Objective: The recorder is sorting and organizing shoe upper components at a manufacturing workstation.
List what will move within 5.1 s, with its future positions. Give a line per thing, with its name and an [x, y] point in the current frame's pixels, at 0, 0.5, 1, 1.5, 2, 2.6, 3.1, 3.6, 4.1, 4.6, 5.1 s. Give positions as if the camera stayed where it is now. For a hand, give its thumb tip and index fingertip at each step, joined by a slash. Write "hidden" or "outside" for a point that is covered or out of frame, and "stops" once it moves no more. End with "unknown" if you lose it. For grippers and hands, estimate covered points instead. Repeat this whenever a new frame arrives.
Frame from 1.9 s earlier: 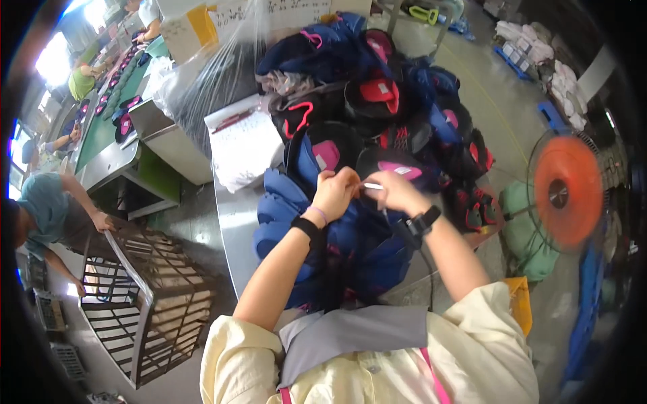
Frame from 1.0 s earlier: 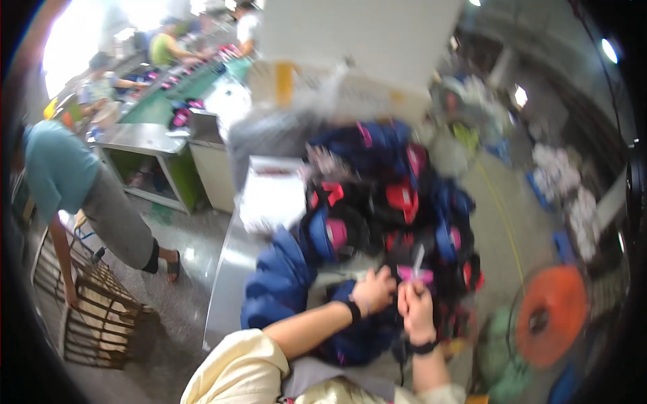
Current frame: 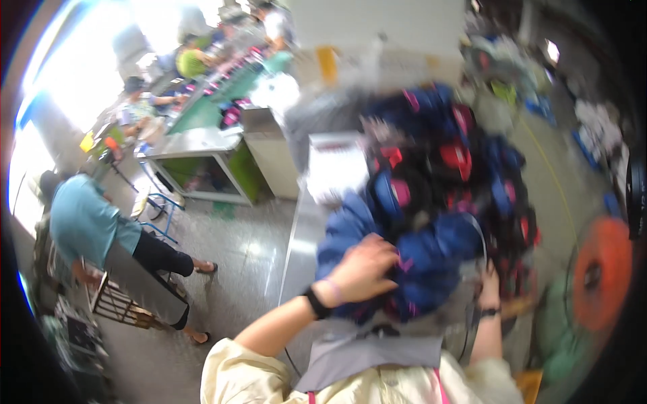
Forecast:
stack of navy shoe uppers: [349, 232] [347, 253] [339, 248] [331, 246] [341, 250] [348, 249] [308, 228] [181, 267] [194, 221] [203, 151] [230, 68]
stack of navy shoe uppers: [430, 263] [424, 266] [429, 263] [440, 252] [429, 243] stops
white string: [481, 240] [412, 196] stops
left hand: [391, 286]/[397, 259] [346, 316]/[318, 286] [311, 284]/[298, 263] [293, 273]/[287, 251] [312, 286]/[302, 272] [327, 285]/[314, 264] [294, 299]/[279, 279] [180, 313]/[172, 299] [193, 272]/[185, 263] [206, 199]/[200, 194] [221, 109]/[213, 105]
right hand: [484, 269]/[488, 259] [434, 297]/[429, 288] [392, 334]/[391, 332] [443, 328]/[427, 322] [389, 219]/[391, 208] [361, 220]/[380, 212] [326, 231]/[335, 218] [197, 240]/[204, 233] [206, 214]/[214, 206] [201, 150]/[205, 141] [227, 77]/[228, 72]

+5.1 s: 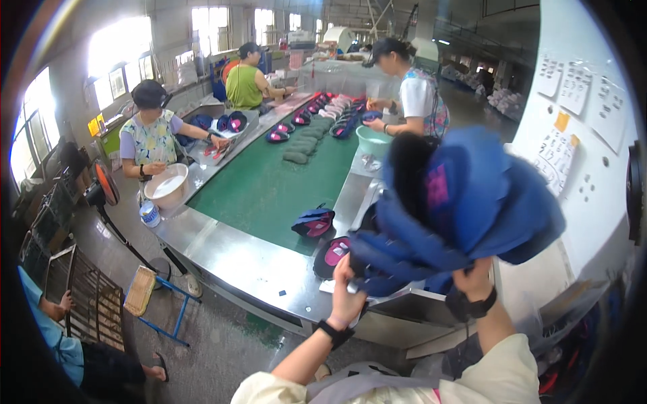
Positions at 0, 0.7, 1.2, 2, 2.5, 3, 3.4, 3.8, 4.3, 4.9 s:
stack of navy shoe uppers: [445, 222] [418, 256] [420, 249] [426, 234] stops
dark shoe upper with pink lining: [333, 257] [333, 257] [333, 257] [319, 234] [322, 229] stops
left hand: [371, 283]/[350, 264] [408, 285]/[388, 274] [402, 284]/[389, 269] [372, 267]/[364, 251] [484, 375]/[493, 362] outside outside/[549, 394] outside/[542, 400] unknown
right hand: [448, 259]/[452, 243] [426, 235]/[431, 232] [439, 229]/[441, 222] [467, 361]/[469, 355] outside unknown

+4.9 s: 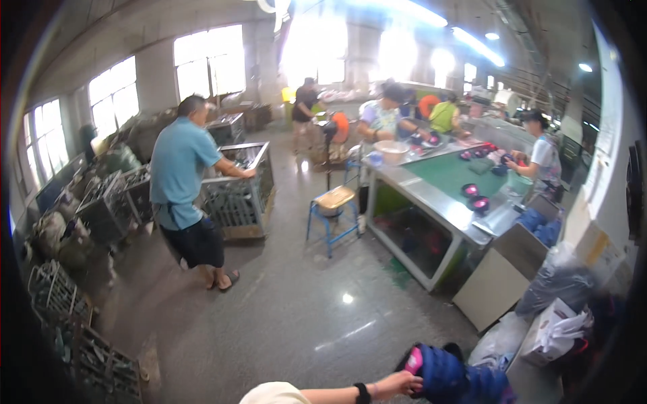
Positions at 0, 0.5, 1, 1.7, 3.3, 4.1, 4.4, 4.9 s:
stack of navy shoe uppers: [457, 379] outside outside [321, 370] [302, 180] [278, 146] [284, 139] [312, 126]
white string: outside [285, 381] [330, 376] [386, 362] hidden hidden hidden [329, 143]
left hand: [418, 379]/[422, 384] outside outside [310, 399]/[310, 400] [295, 207]/[299, 209] [254, 169]/[254, 171] [270, 154]/[270, 156] [303, 134]/[305, 136]
right hand: outside outside outside [372, 383]/[372, 384] [294, 176]/[295, 180] [274, 143]/[276, 145] [281, 139]/[283, 140] [323, 129]/[322, 130]

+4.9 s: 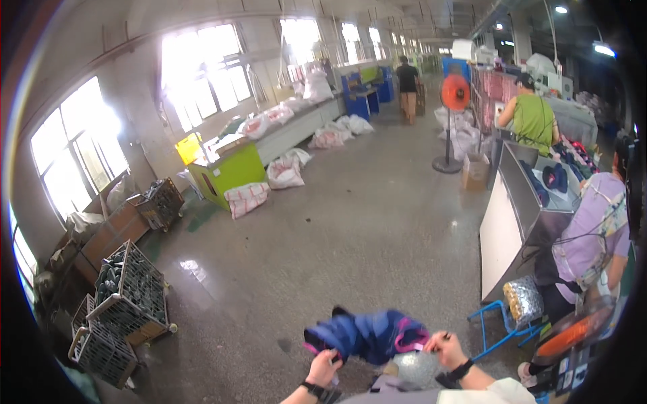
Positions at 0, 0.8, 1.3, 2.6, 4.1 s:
stack of navy shoe uppers: [364, 336] [424, 158] [487, 128] [544, 167] [544, 174]
white string: [441, 339] [450, 194] [501, 161] hidden hidden
left hand: [330, 352]/[334, 349] [385, 185]/[391, 181] [453, 138]/[453, 140] [530, 162]/[529, 163] [546, 201]/[553, 210]
right hand: [435, 337]/[434, 347] [456, 184]/[452, 193] [507, 152]/[503, 161] [546, 191]/[544, 194] unknown

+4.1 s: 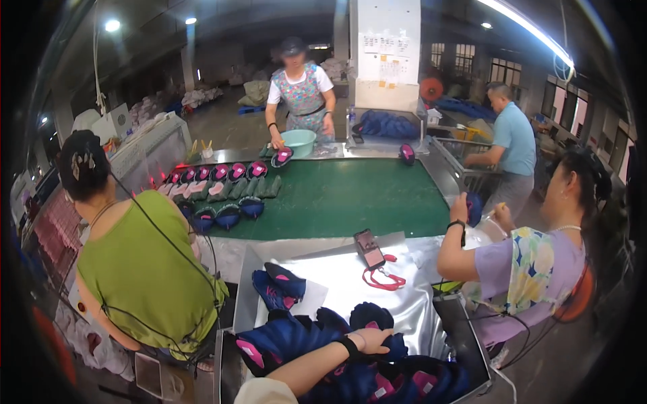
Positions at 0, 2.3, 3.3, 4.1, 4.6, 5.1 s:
stack of navy shoe uppers: [308, 338] outside hidden hidden hidden hidden
navy shoe upper with pink laces: [372, 321] outside hidden [605, 235] hidden hidden
left hand: [388, 352]/[392, 334] outside [596, 333]/[601, 325] [597, 248]/[595, 247] [585, 208]/[583, 214] [558, 175]/[558, 178]

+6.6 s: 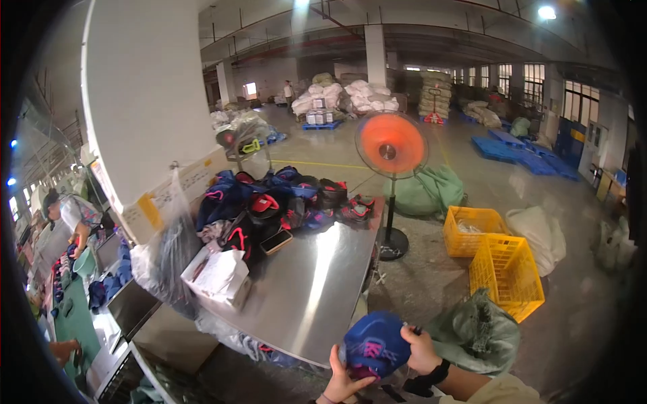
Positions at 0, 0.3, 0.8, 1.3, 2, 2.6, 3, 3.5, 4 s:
white string: hidden hidden [467, 242] [449, 244] [403, 265] [426, 299] [436, 279] [445, 272] [450, 250]
navy shoe upper with pink laces: [376, 345] [409, 287] [355, 197] [352, 203] [352, 203] [320, 249] [333, 187] [357, 186] [357, 189]
left hand: [369, 372]/[359, 354] [390, 318]/[389, 304] [347, 212]/[338, 209] [417, 248]/[414, 240] [387, 244]/[389, 252] [307, 265]/[304, 244] [331, 209]/[329, 197] [356, 199]/[353, 188] [428, 249]/[428, 254]
right hand: [406, 329]/[402, 330] [429, 295]/[423, 300] [463, 250]/[462, 256] [450, 244]/[449, 248] [417, 282]/[415, 289] [434, 302]/[434, 306] [442, 279]/[444, 282] [456, 274]/[457, 277] [469, 249]/[467, 249]

